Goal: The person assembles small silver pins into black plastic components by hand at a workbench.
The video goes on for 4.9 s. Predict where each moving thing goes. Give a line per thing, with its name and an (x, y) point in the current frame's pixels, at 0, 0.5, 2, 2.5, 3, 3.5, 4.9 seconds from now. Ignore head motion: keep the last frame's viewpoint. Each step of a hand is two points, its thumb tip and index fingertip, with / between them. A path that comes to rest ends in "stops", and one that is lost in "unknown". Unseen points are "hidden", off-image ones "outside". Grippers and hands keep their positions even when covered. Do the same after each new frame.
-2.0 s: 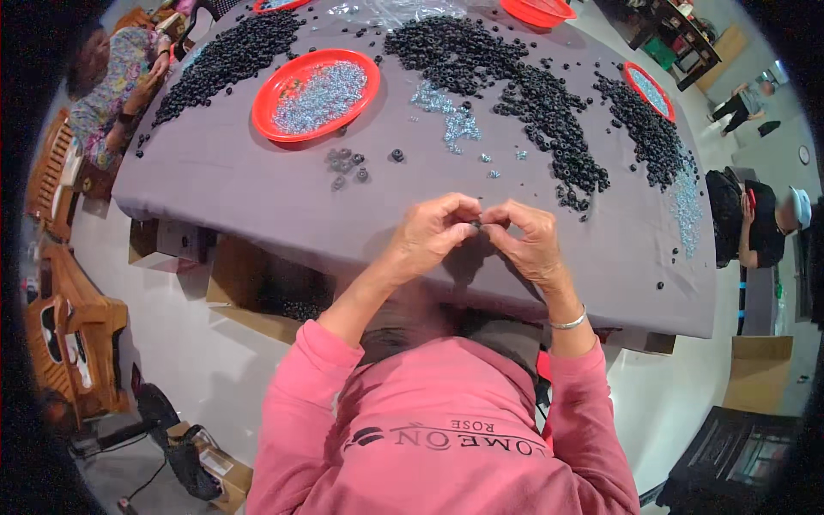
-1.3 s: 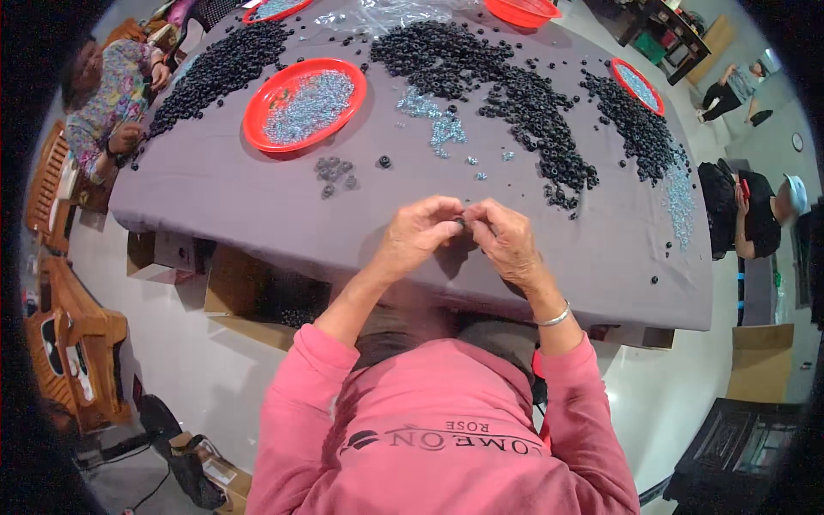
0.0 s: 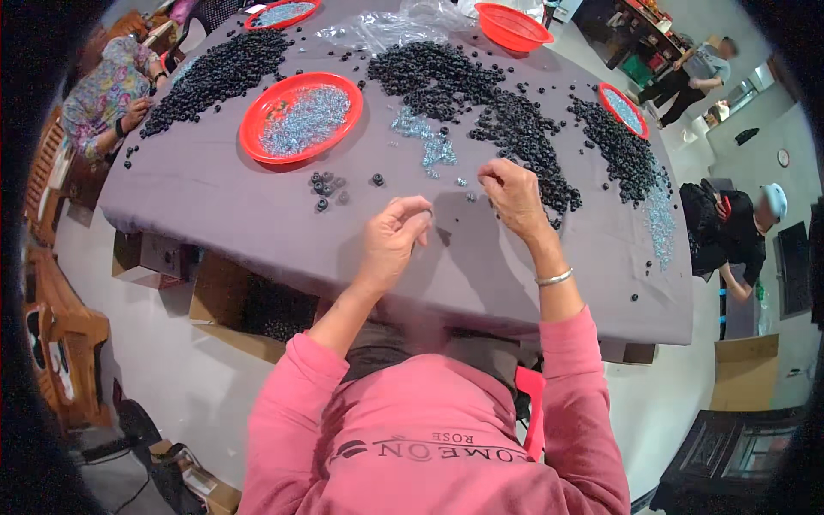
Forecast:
left hand: (426, 217)/(430, 206) (427, 215)/(430, 209) (434, 223)/(438, 214) (439, 223)/(444, 216) (430, 224)/(435, 215) stops
right hand: (488, 177)/(486, 171) (479, 153)/(480, 147) (510, 147)/(511, 148) (521, 135)/(522, 124) (522, 176)/(518, 173) (506, 172)/(502, 165) (490, 174)/(492, 174)

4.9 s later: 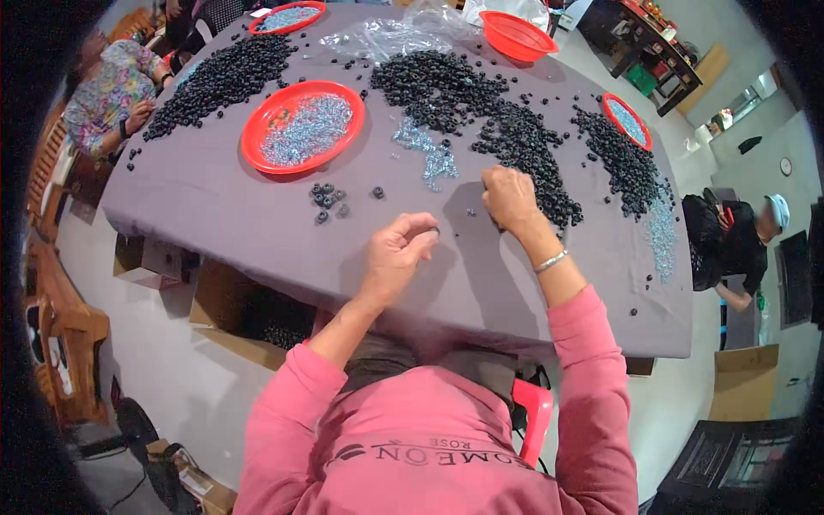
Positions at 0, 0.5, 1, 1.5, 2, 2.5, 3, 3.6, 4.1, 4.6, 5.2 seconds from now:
black plastic component: (435, 230) (449, 241) (445, 242) (443, 247) (440, 239) (447, 242) stops
small black plastic insert: hidden hidden hidden hidden (556, 249) (540, 244) (456, 237) (453, 241) hidden hidden hidden
right hand: (491, 185)/(493, 185) (471, 226)/(469, 221) (456, 250)/(450, 240) (455, 267)/(453, 246) (568, 250)/(569, 246) (542, 249)/(547, 246) (467, 235)/(468, 227) (460, 241)/(461, 233) (455, 246)/(452, 236) (454, 246)/(448, 236) (460, 245)/(454, 235)

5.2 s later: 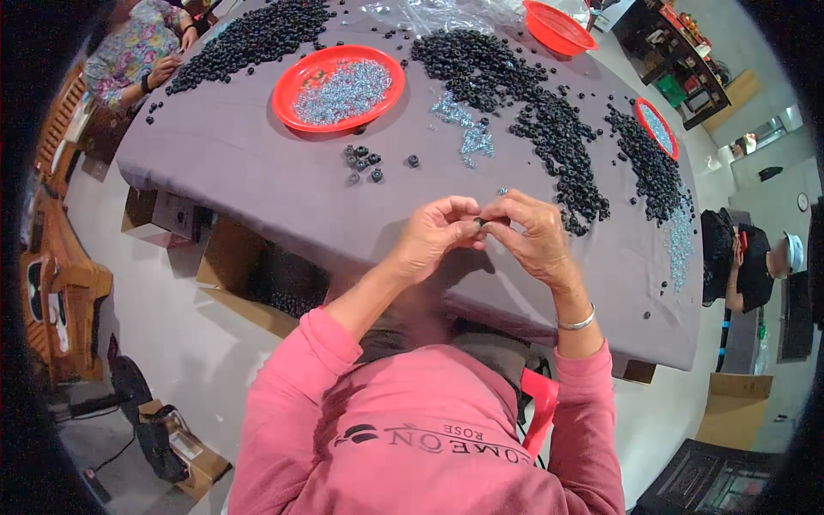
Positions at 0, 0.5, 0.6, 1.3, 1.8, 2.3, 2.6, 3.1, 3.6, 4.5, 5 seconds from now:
black plastic component: (479, 223) (477, 213) (480, 213) (479, 218) (473, 223) (442, 201) (423, 188) (391, 167) stops
black plastic component: (485, 121) (485, 121) (485, 121) (485, 121) (485, 121) (485, 121) (485, 121) (485, 121) (481, 114) (458, 194) (460, 207)
left hand: (475, 221)/(480, 207) (468, 216)/(472, 204) (468, 215)/(472, 202) (468, 223)/(472, 214) (469, 229)/(477, 220) (371, 159)/(368, 145) (401, 175)/(402, 158) (446, 208)/(447, 198) (449, 212)/(451, 199) (450, 195)/(453, 182) (449, 204)/(457, 199)
right hand: (494, 224)/(489, 214) (513, 201)/(484, 228) (503, 199)/(478, 226) (486, 207)/(483, 227) (482, 210)/(472, 230) (562, 245)/(558, 253) (556, 217)/(554, 216) (535, 150)/(532, 148) (487, 117)/(479, 115) (465, 194)/(460, 184) (507, 192)/(502, 186)

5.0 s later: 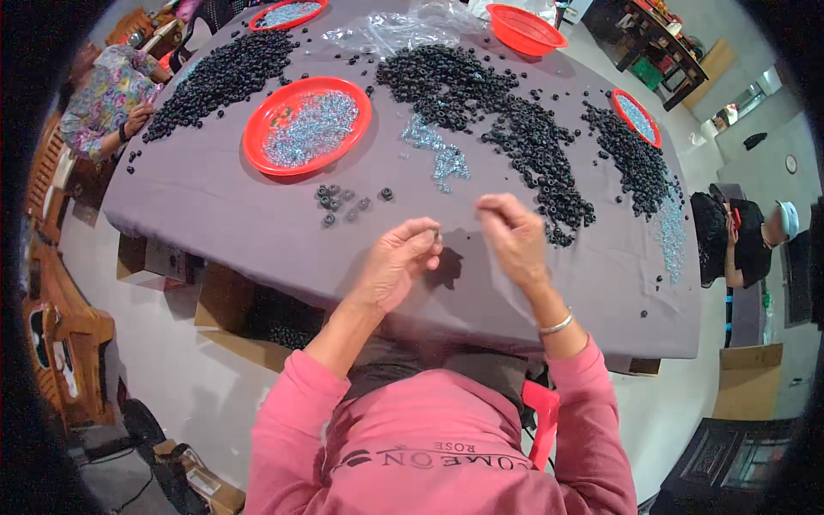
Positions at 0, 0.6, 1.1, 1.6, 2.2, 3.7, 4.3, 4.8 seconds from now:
right hand: (485, 212)/(478, 206) (538, 232)/(536, 228) (506, 213)/(504, 207) (487, 209)/(483, 201) (543, 175)/(540, 163) (495, 127)/(493, 126) (495, 133)/(497, 129) (496, 154)/(496, 154)

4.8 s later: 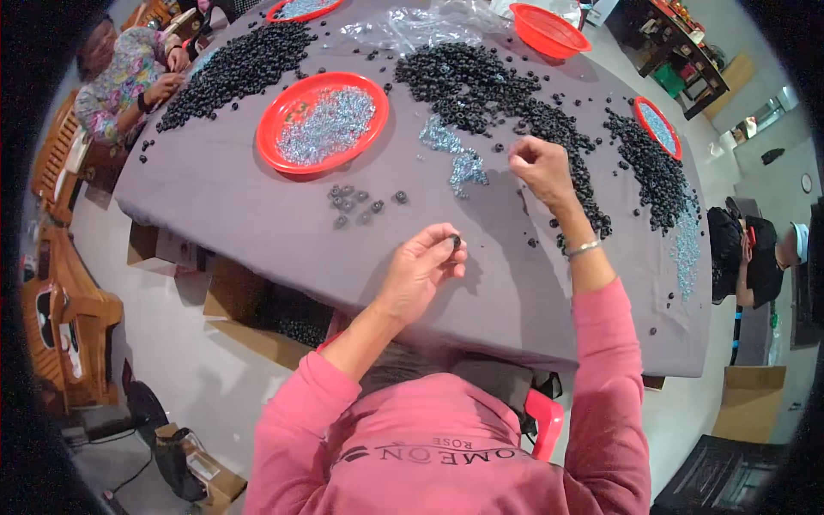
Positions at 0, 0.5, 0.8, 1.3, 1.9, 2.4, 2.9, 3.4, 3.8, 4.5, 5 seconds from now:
black plastic component: (456, 242) (464, 241) (463, 242) (450, 241) (471, 249) (470, 246) (470, 247) (471, 248) (469, 247) (472, 263) (473, 263)
small silver pin: hidden (467, 238) (463, 238) (450, 240) (471, 248) (470, 245) hidden hidden hidden hidden hidden
small black plastic insert: hidden hidden hidden hidden (527, 243) (499, 244) (491, 238) hidden hidden (479, 260) hidden
left hand: (450, 240)/(455, 235) (454, 242)/(460, 232) (455, 242)/(461, 236) (443, 242)/(446, 233) (463, 249)/(470, 242) (463, 247)/(469, 239) (462, 247)/(469, 238) (463, 247)/(472, 238) (460, 248)/(473, 237) (462, 259)/(477, 247) (462, 258)/(474, 252)
right hand: (514, 161)/(514, 161) (480, 235)/(477, 231) (473, 244)/(474, 240) (515, 249)/(514, 237) (534, 242)/(534, 235) (502, 244)/(504, 241) (501, 237)/(496, 233) (476, 245)/(473, 240) (474, 247)/(471, 241) (490, 259)/(484, 252) (501, 266)/(491, 247)

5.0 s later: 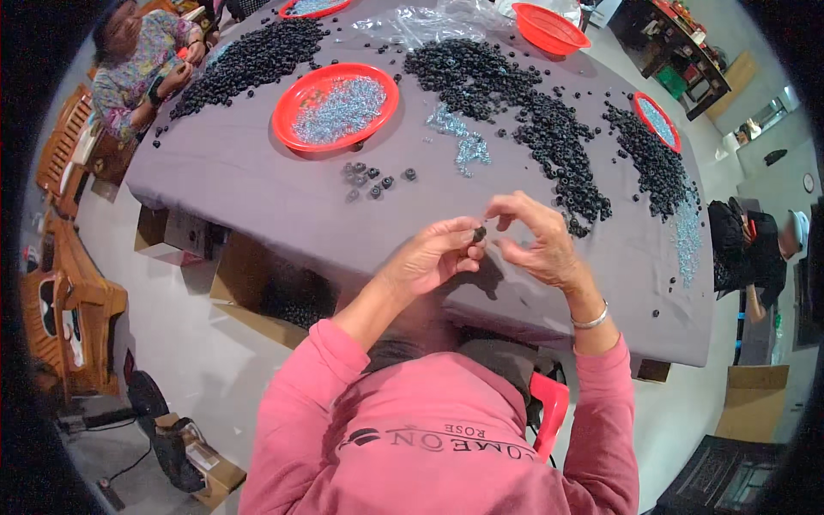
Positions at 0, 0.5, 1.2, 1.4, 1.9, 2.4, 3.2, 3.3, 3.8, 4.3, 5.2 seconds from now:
black plastic component: (479, 234) (479, 223) (480, 228) (477, 223) (471, 217) (473, 214) (485, 244) (484, 245) (413, 179) (388, 183) hidden
left hand: (469, 229)/(480, 225) (467, 222)/(476, 212) (468, 224)/(480, 217) (470, 224)/(480, 213) (468, 220)/(476, 209) (466, 219)/(472, 210) (481, 246)/(489, 240) (482, 250)/(490, 244) (410, 189)/(413, 177) (381, 185)/(382, 173) (375, 183)/(374, 173)
right hand: (506, 236)/(496, 216) (510, 231)/(506, 227) (483, 221)/(480, 214) (481, 219)/(482, 213) (476, 210)/(479, 213) (517, 195)/(493, 207) (490, 237)/(498, 255) (488, 238)/(498, 256) (490, 166)/(488, 177) (471, 91)/(465, 93) (583, 39)/(581, 31)

